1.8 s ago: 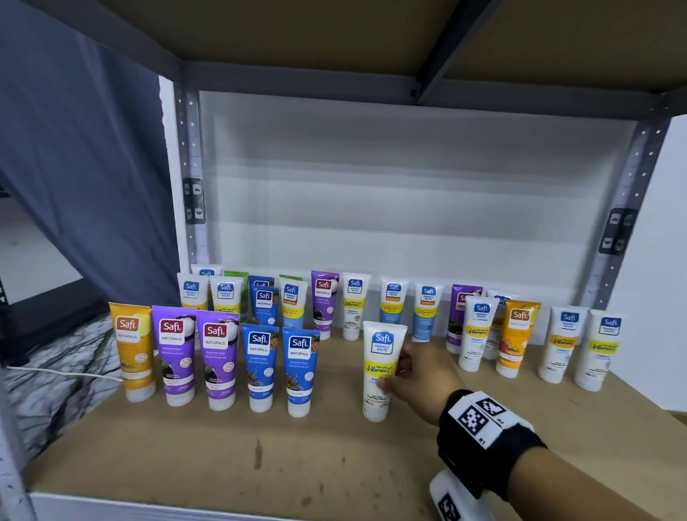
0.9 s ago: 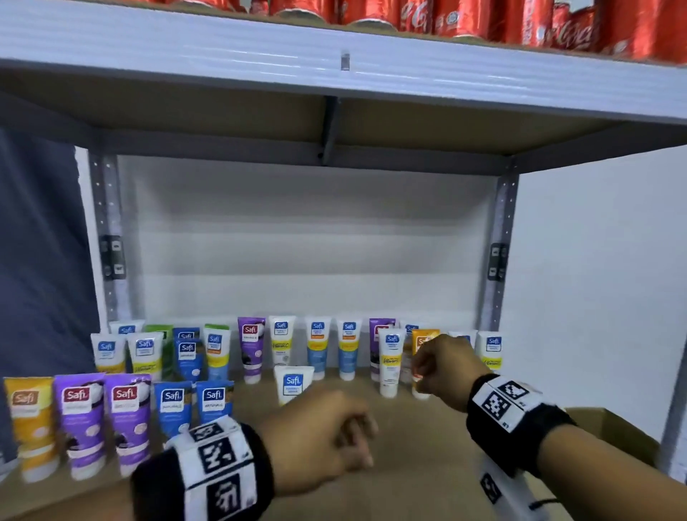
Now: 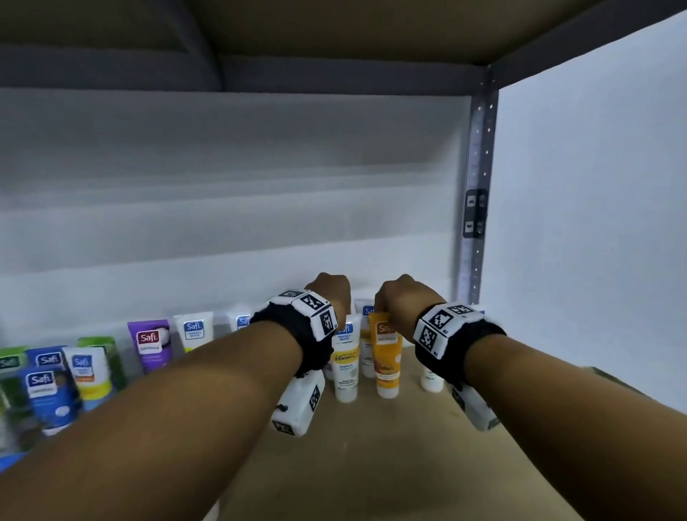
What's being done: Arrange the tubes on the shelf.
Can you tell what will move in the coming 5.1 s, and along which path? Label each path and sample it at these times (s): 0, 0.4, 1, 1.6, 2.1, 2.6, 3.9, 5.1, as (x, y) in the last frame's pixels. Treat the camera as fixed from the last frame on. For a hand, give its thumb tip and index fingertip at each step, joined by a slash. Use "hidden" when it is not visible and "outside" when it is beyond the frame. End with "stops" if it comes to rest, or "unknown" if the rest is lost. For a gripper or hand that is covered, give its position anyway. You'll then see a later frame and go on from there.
white Safi Vitamin C tube with golden band: (345, 358) (344, 342) (268, 332) outside outside outside (315, 463) (335, 433)
orange Safi Naturals tube: (386, 356) (387, 342) (352, 319) outside outside outside outside outside
left hand: (338, 321)/(340, 312) (337, 306)/(338, 300) (261, 264)/(272, 252) outside/(54, 500) outside outside (318, 504)/(300, 468) (339, 469)/(322, 444)
right hand: (390, 313)/(382, 304) (397, 303)/(384, 305) (376, 247)/(341, 247) (213, 509)/(184, 471) outside/(173, 498) outside outside outside

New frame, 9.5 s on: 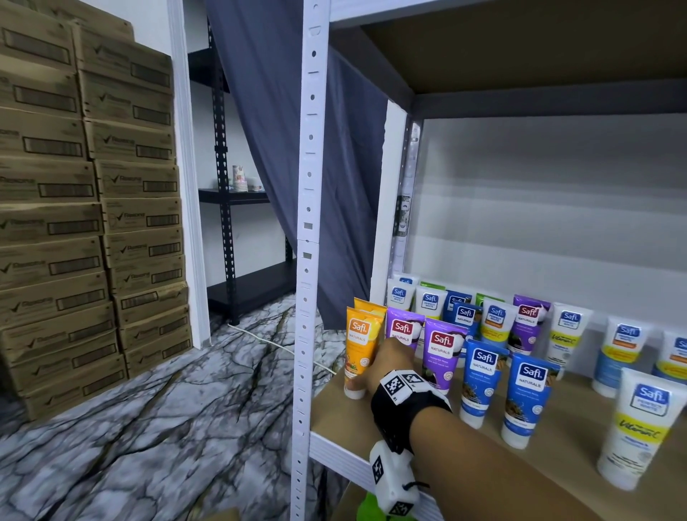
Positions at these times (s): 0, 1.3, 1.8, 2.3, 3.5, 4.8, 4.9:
blue Safi Naturals tube: (464, 324) (464, 324) (464, 324) (464, 331) (549, 262) (567, 469) (565, 468)
white, yellow and light blue Safi tube: (494, 330) (494, 330) (494, 330) (495, 335) (609, 278) outside (684, 516)

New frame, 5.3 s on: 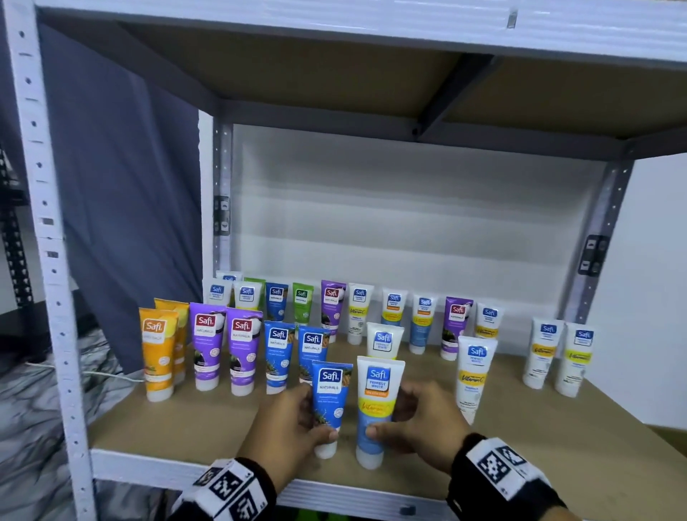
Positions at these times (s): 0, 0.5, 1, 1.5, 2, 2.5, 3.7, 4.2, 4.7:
blue Safi Naturals tube: (328, 408) (279, 387) (269, 374) (270, 372) (270, 371) (264, 374) stops
white, yellow and light blue Safi tube: (376, 410) (341, 401) (341, 401) (341, 401) (341, 401) hidden hidden hidden hidden
left hand: (336, 439)/(331, 414) (285, 413)/(280, 388) (274, 397)/(269, 373) (276, 393)/(268, 367) (270, 402)/(258, 378) unknown
right hand: (367, 437)/(373, 410) (331, 425)/(337, 400) stops

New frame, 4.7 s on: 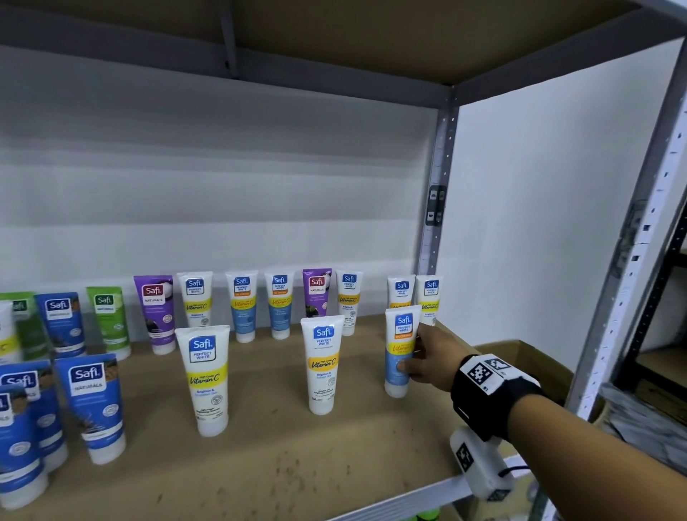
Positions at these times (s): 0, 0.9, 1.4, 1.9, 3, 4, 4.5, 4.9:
white Safi Vitamin C tube with golden band: (400, 294) (400, 294) (400, 294) (400, 294) (395, 298) (281, 269) (207, 424) (201, 445)
white Safi Vitamin C tube with yellow band: (427, 304) (427, 304) (427, 304) (427, 304) (432, 299) (376, 271) (299, 401) (281, 427)

